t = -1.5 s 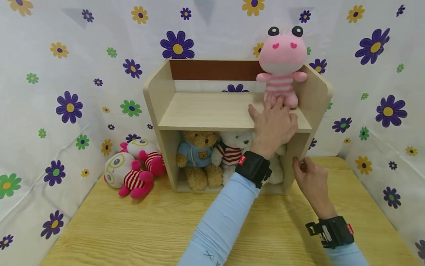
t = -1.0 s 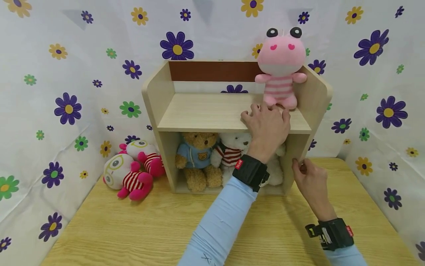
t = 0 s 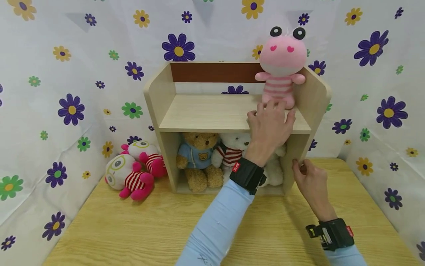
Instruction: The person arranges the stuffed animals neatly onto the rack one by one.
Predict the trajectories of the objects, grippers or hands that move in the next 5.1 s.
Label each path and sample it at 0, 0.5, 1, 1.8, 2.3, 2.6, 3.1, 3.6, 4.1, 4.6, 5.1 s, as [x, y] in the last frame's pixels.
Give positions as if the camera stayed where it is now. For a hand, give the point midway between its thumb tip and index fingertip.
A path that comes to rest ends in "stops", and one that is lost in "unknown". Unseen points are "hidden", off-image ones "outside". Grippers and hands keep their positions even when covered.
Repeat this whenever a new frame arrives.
pink and white panda plush with yellow glasses: [129, 177] [129, 177] [129, 177] [129, 177] [129, 177] [129, 177] [129, 177] [127, 176] [123, 181] [121, 186] [122, 185]
left hand: [278, 109] [293, 131] [281, 170] [238, 192] [210, 193] [182, 187] [141, 177] [145, 178] [136, 180] [118, 182] [116, 184]

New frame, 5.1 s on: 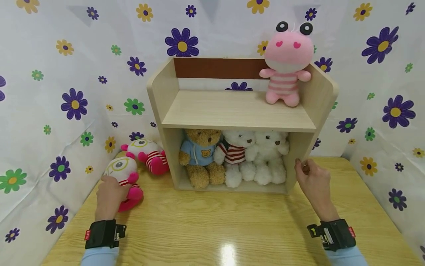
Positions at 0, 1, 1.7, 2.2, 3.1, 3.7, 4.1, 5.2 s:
pink and white panda plush with yellow glasses: [124, 181] [111, 165] [103, 151] [103, 145] [117, 142] [138, 134] [157, 120] [221, 75]
left hand: [119, 180] [107, 166] [102, 156] [104, 151] [114, 148] [138, 147] [160, 140] [216, 97]

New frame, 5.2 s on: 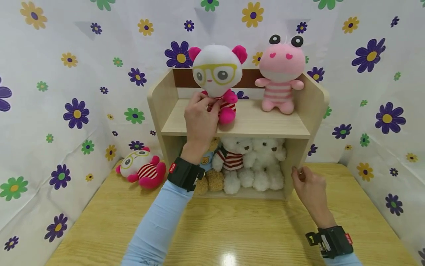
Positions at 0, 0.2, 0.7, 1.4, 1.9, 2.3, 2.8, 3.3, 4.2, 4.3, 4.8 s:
pink and white panda plush with yellow glasses: [218, 83] [225, 82] [226, 79] [239, 78] stops
left hand: [214, 105] [218, 103] [222, 100] [233, 103] [234, 104] [235, 105] [243, 112] [253, 129] [244, 174] [241, 178] [221, 191]

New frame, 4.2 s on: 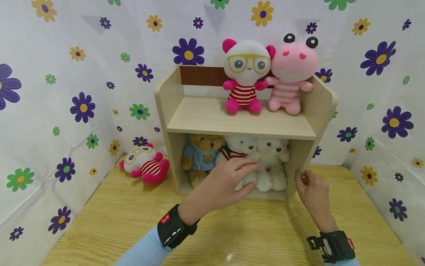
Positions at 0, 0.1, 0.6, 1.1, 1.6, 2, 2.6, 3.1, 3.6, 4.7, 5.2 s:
pink and white panda plush with yellow glasses: [145, 164] [145, 164] [145, 164] [145, 164] [145, 164] [145, 164] [144, 164] [137, 173] [137, 173] [128, 163] [118, 146]
left hand: [250, 173] [246, 177] [226, 189] [200, 192] [173, 187] [155, 178] [146, 176] [125, 174] [134, 178] [126, 170] [122, 156]

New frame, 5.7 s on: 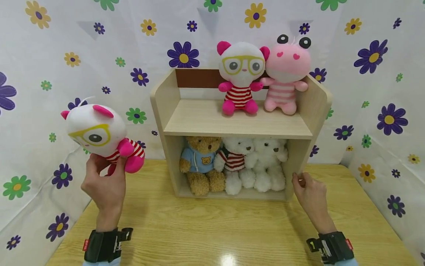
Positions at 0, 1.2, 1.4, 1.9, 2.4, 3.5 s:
pink and white panda plush with yellow glasses: [105, 140] [166, 107] [186, 104] [188, 89] [191, 81] hidden
left hand: [114, 149] [165, 127] [171, 117] [180, 107] [188, 103] unknown

